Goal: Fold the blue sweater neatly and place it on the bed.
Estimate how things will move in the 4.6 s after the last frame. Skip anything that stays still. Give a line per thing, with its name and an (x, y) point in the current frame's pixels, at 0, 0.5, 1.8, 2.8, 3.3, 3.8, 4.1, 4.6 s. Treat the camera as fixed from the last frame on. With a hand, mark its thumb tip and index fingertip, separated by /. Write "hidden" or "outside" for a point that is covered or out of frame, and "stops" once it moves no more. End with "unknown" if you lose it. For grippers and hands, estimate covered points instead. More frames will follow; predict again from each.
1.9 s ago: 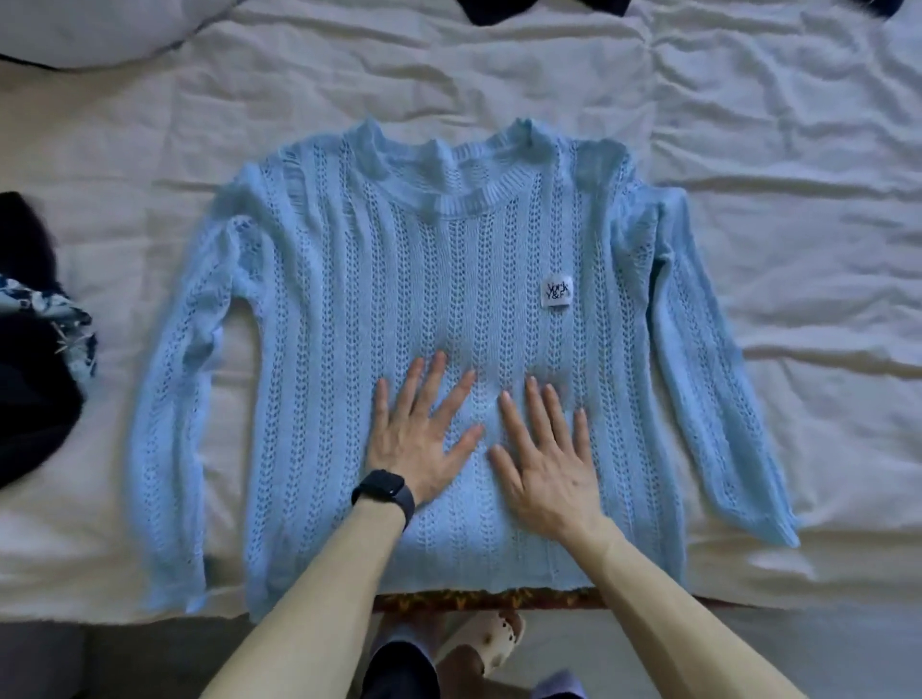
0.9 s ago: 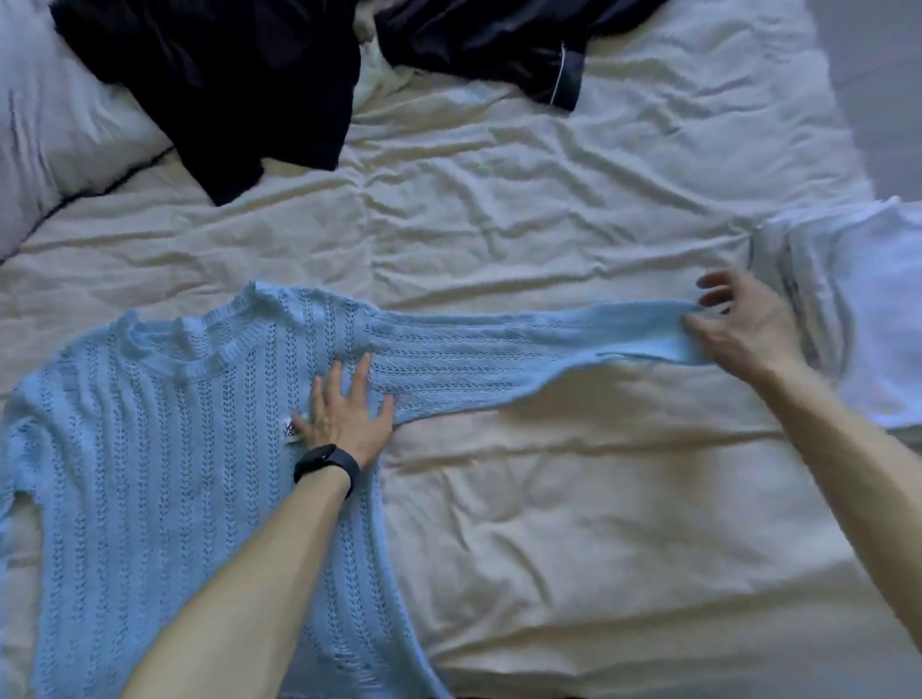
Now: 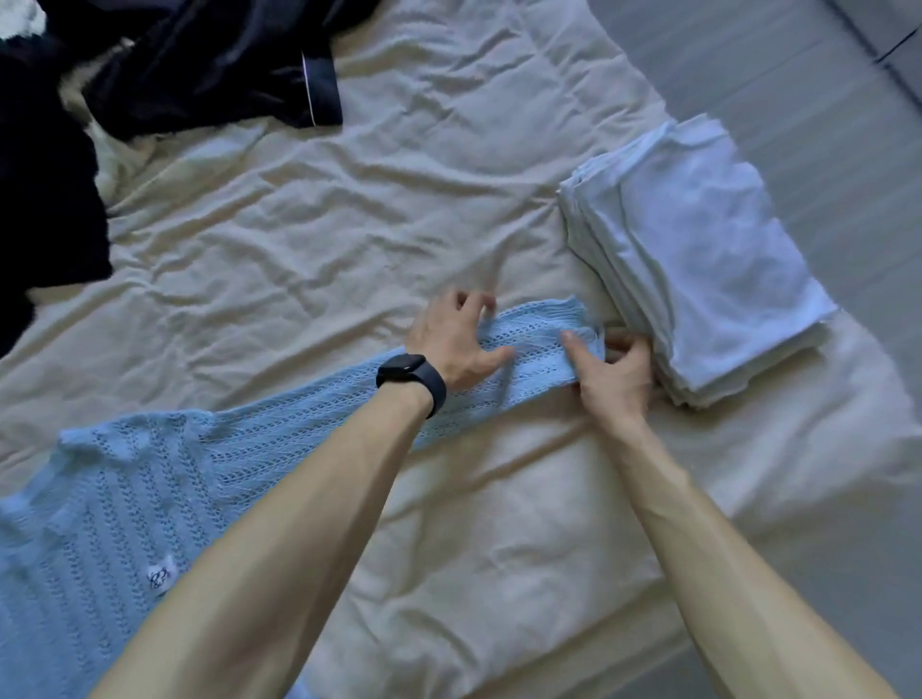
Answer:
light blue knit sweater: (122, 605) (136, 516) outside (80, 693) (85, 675) (84, 675) (74, 677) (132, 648)
left hand: (515, 344)/(492, 309) (572, 288)/(560, 285) outside (135, 477)/(119, 478) (193, 431)/(186, 415) (175, 430)/(164, 413) (160, 614)/(150, 564) outside
right hand: (563, 332)/(597, 338) (573, 347)/(596, 356) outside (194, 552)/(195, 565) (210, 535)/(217, 551) (203, 550)/(220, 563) (144, 577)/(183, 595) (131, 553)/(148, 485)

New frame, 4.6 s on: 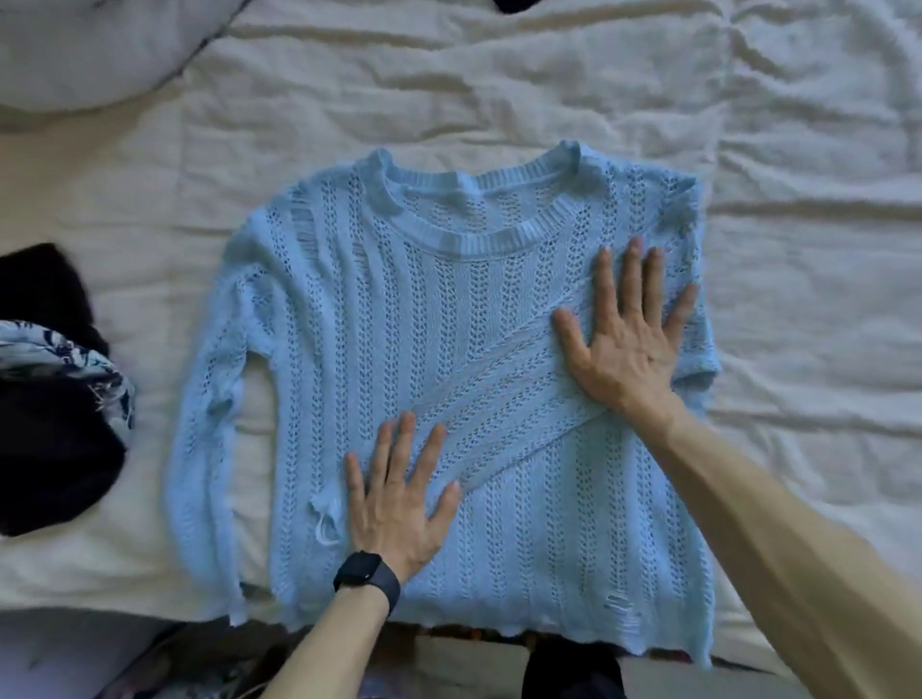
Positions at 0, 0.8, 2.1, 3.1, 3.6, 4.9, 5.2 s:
light blue knit sweater: (483, 396) (435, 442) (295, 438) (119, 439) (68, 430) (466, 443) (481, 429)
left hand: (450, 485)/(432, 427) (189, 556)/(170, 539) outside outside outside (260, 446)/(245, 381) (283, 394)/(256, 347)
right hand: (560, 310)/(606, 252) (313, 548)/(327, 488) (69, 330)/(89, 335) outside outside (586, 565)/(560, 537) (600, 543)/(609, 547)

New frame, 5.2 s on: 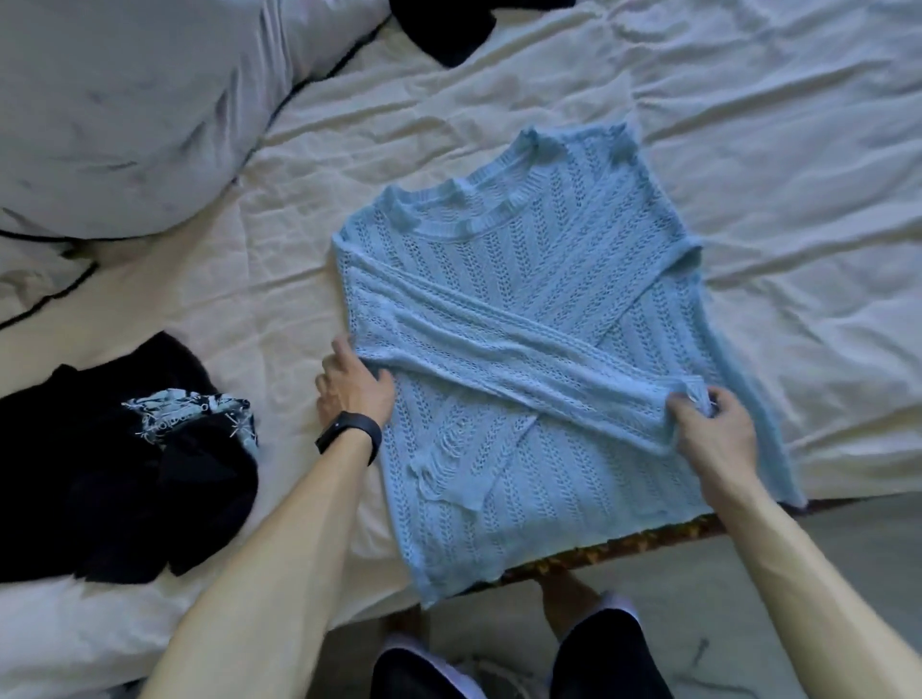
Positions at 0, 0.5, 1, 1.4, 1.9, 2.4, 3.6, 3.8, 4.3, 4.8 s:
light blue knit sweater: (540, 360) (541, 363) (531, 346) (511, 347) (516, 356) (516, 356) (544, 378) (554, 403) (637, 548) (644, 580)
left hand: (380, 371)/(350, 341) (384, 371)/(365, 360) (361, 371)/(361, 353) (343, 369)/(348, 359) (351, 349)/(329, 331) (456, 363)/(426, 296) (445, 600)/(440, 591) (429, 633)/(423, 626) outside outside
right hand: (670, 398)/(678, 400) (705, 400)/(737, 381) (356, 266)/(374, 260) (322, 264)/(325, 258) (378, 254)/(386, 247) (551, 425)/(570, 371) (793, 488)/(801, 490) (851, 516)/(849, 517) outside outside

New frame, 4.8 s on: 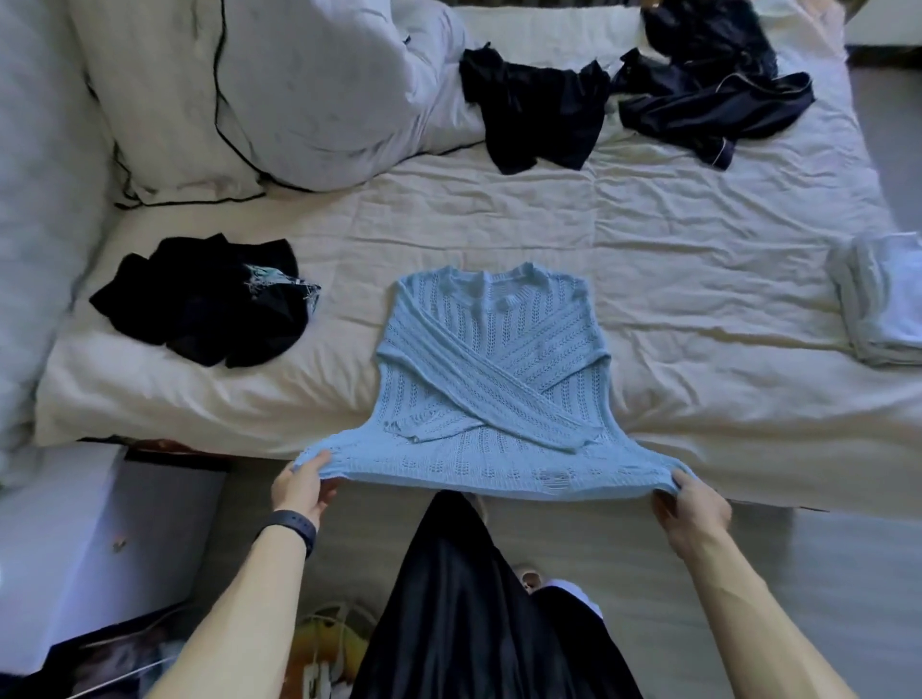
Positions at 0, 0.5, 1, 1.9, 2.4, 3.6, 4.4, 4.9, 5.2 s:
light blue knit sweater: (493, 382) (486, 323) (490, 334) (494, 329) (494, 324) (489, 340) (488, 351) stops
left hand: (334, 454)/(322, 456) (368, 280)/(363, 283) (400, 282)/(382, 287) (430, 274)/(418, 271) (411, 259)/(403, 262) (354, 367)/(358, 371) (429, 332)/(421, 313) (420, 297)/(404, 282) (548, 363)/(536, 341)
right hand: (664, 479)/(673, 474) (623, 295)/(626, 290) (579, 289)/(605, 296) (563, 288)/(569, 275) (579, 262)/(586, 266) (636, 361)/(624, 381) (530, 331)/(542, 309) (549, 309)/(558, 291) (581, 356)/(582, 329)

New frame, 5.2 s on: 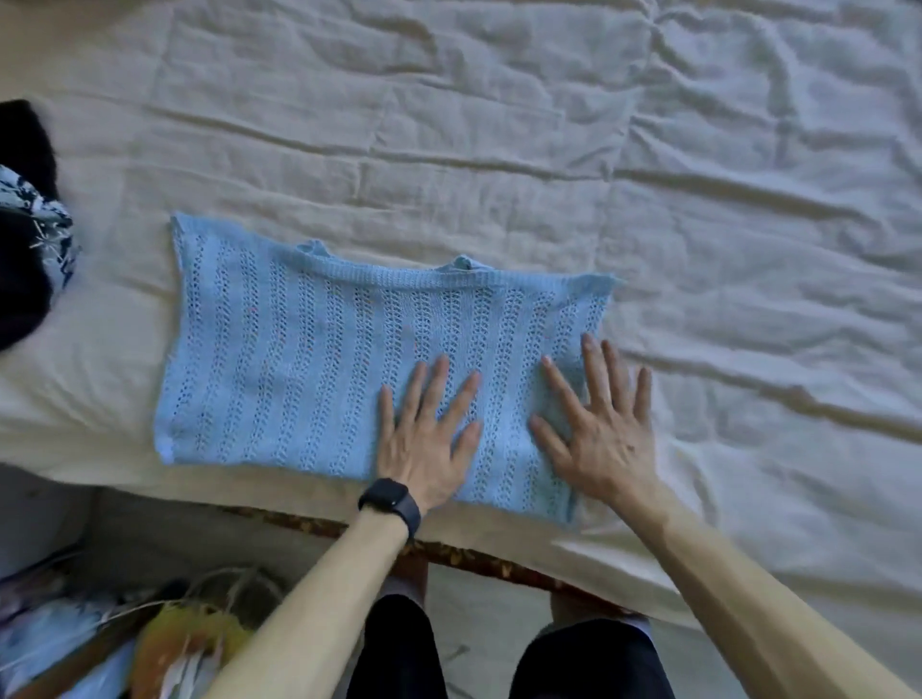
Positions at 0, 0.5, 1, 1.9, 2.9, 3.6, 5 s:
light blue knit sweater: (377, 375) (377, 375) (396, 376) (376, 376) (248, 358) (268, 348) (206, 479)
left hand: (475, 425)/(467, 372) (583, 508)/(587, 425) (592, 482)/(578, 441) (503, 489)/(495, 462) (167, 435)/(172, 427) (180, 406)/(182, 423) (86, 487)/(105, 482)
right hand: (539, 417)/(556, 358) (678, 488)/(688, 435) (677, 484)/(688, 432) (572, 325)/(565, 319) (163, 262)/(192, 251) (308, 431)/(329, 439) (274, 525)/(292, 508)

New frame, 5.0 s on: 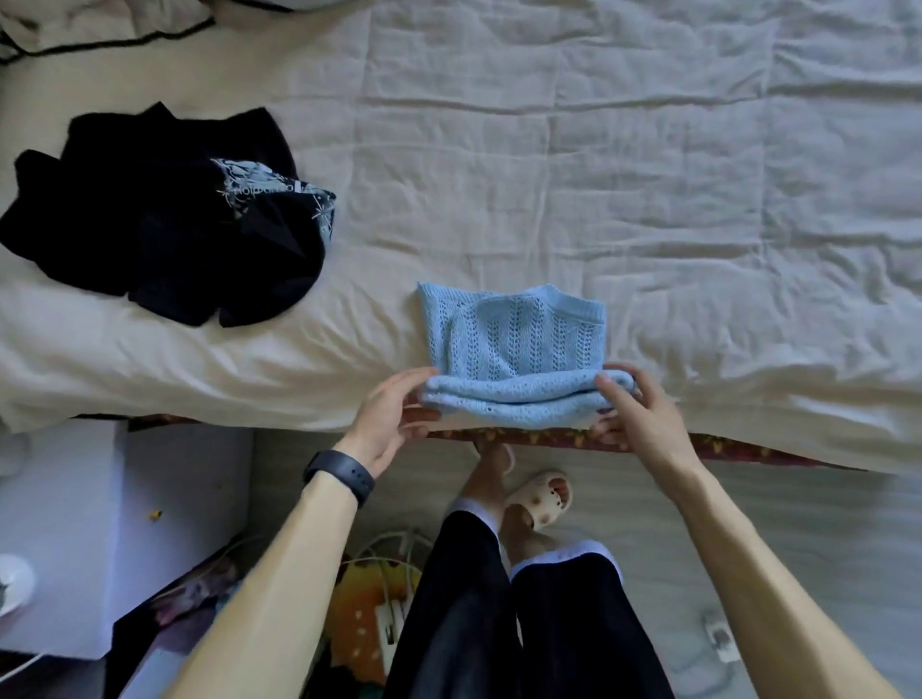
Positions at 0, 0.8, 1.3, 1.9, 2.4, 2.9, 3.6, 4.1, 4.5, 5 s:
light blue knit sweater: (519, 360) (511, 328) (514, 328) (514, 328) (514, 328) (515, 329) (518, 330) (665, 312) hidden hidden
left hand: (429, 377)/(443, 372) (430, 270)/(430, 286) (523, 346)/(517, 306) (482, 339)/(480, 296) (468, 313)/(460, 279) (444, 311)/(441, 305) (456, 304)/(453, 294) (580, 263)/(575, 240) unknown
right hand: (594, 379)/(596, 370) (595, 289)/(595, 314) (558, 317)/(574, 289) (536, 336)/(560, 298) (545, 319)/(595, 281) (577, 313)/(586, 323) (580, 322)/(579, 309) (761, 323)/(773, 294) unknown

